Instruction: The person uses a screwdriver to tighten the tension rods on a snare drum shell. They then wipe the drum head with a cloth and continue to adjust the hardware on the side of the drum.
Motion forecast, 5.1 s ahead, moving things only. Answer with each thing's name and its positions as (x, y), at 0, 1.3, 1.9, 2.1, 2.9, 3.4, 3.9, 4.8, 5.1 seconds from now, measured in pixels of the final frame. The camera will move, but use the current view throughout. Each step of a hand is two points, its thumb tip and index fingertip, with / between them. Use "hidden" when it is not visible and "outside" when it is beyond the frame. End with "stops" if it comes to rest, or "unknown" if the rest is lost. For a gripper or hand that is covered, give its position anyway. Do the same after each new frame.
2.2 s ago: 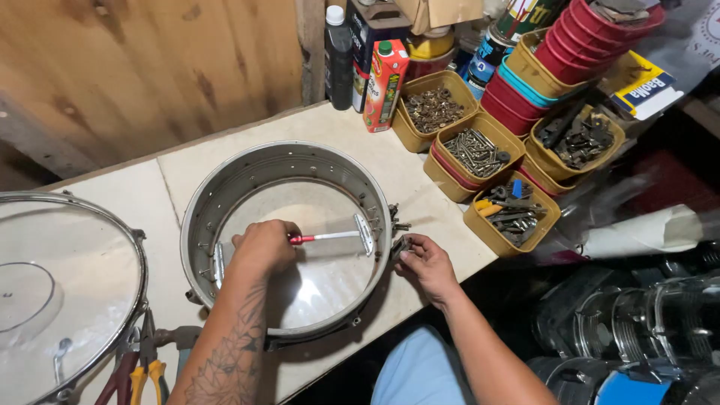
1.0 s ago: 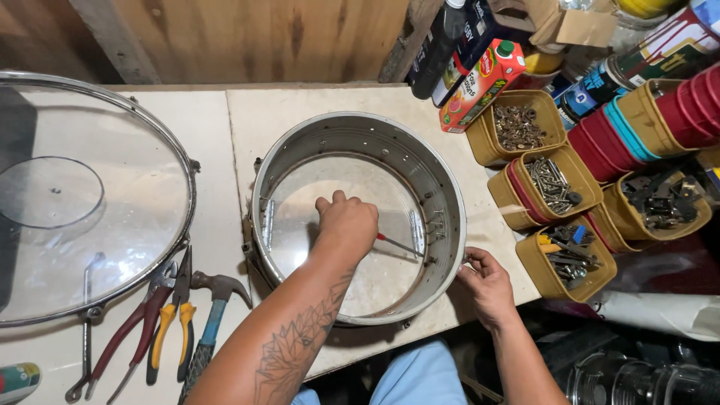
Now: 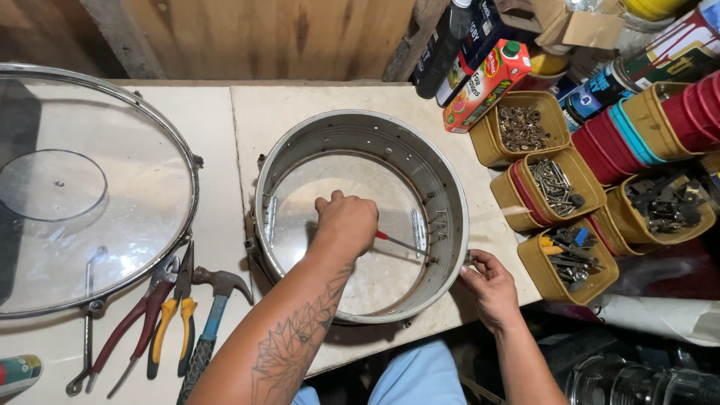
small metal drum hardware bracket: (470, 260) (469, 260) (467, 266) (455, 284) (446, 292) (445, 293) (446, 294) (478, 282) (493, 292)
left hand: (361, 222)/(368, 230) (369, 217)/(374, 226) (357, 217)/(371, 219) (359, 218)/(369, 221) (368, 214)/(373, 221) (368, 215)/(375, 221) (376, 210)/(380, 217) (375, 220)/(382, 225) (365, 219)/(378, 219)
right hand: (462, 270)/(469, 252) (462, 268)/(469, 252) (462, 270)/(466, 252) (464, 258)/(454, 258) (442, 259)/(435, 260) (441, 262)/(434, 263) (442, 261)/(435, 262) (484, 288)/(477, 262) (495, 301)/(493, 269)

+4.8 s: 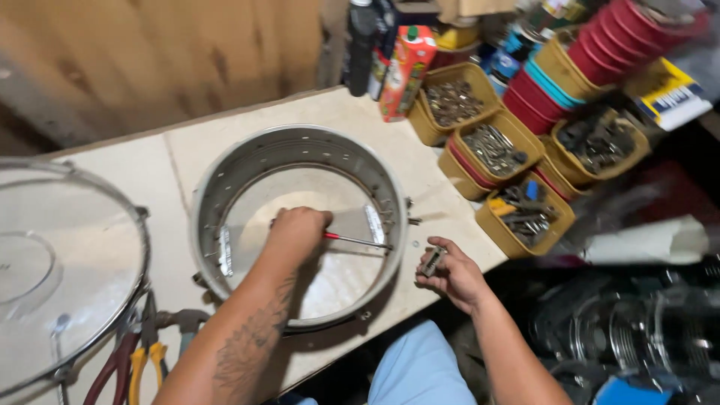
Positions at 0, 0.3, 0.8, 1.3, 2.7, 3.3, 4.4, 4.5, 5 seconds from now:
small metal drum hardware bracket: (432, 260) (445, 266) (414, 247) (413, 246) (414, 246) (415, 245) (420, 247) stops
left hand: (319, 227)/(329, 230) (310, 228)/(326, 225) (323, 242)/(326, 232) (323, 248)/(325, 231) (326, 246)/(327, 227) (322, 245)/(327, 235) (311, 239)/(314, 231) stops
right hand: (437, 264)/(429, 241) (448, 274)/(442, 245) (408, 258)/(415, 233) stops

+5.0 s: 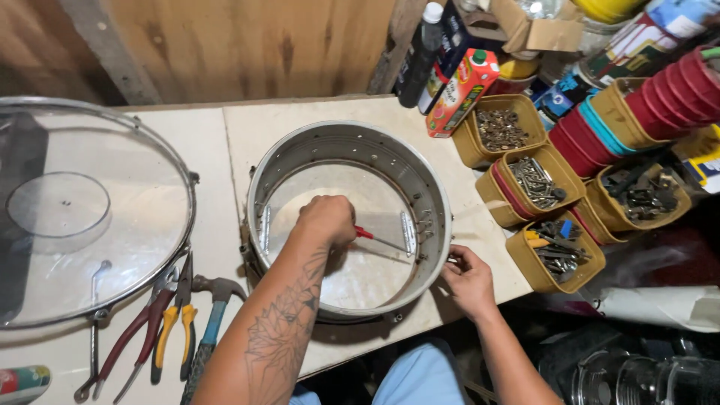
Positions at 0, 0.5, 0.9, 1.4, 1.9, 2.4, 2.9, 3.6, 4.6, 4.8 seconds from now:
red-handled screwdriver: (363, 233) (362, 230) (360, 238) (353, 246) stops
left hand: (352, 229)/(353, 226) (351, 229)/(349, 229) (363, 228)/(360, 233) (420, 252)/(415, 253) (420, 261)/(416, 251) (414, 254)/(411, 248) (419, 258)/(414, 253) (427, 258)/(419, 258) stops
right hand: (438, 268)/(445, 249) (438, 264)/(445, 248) (439, 269)/(446, 250) (439, 271)/(445, 250) (450, 275)/(459, 259) (449, 272)/(456, 255) (444, 271)/(452, 256) (438, 275)/(448, 255) stops

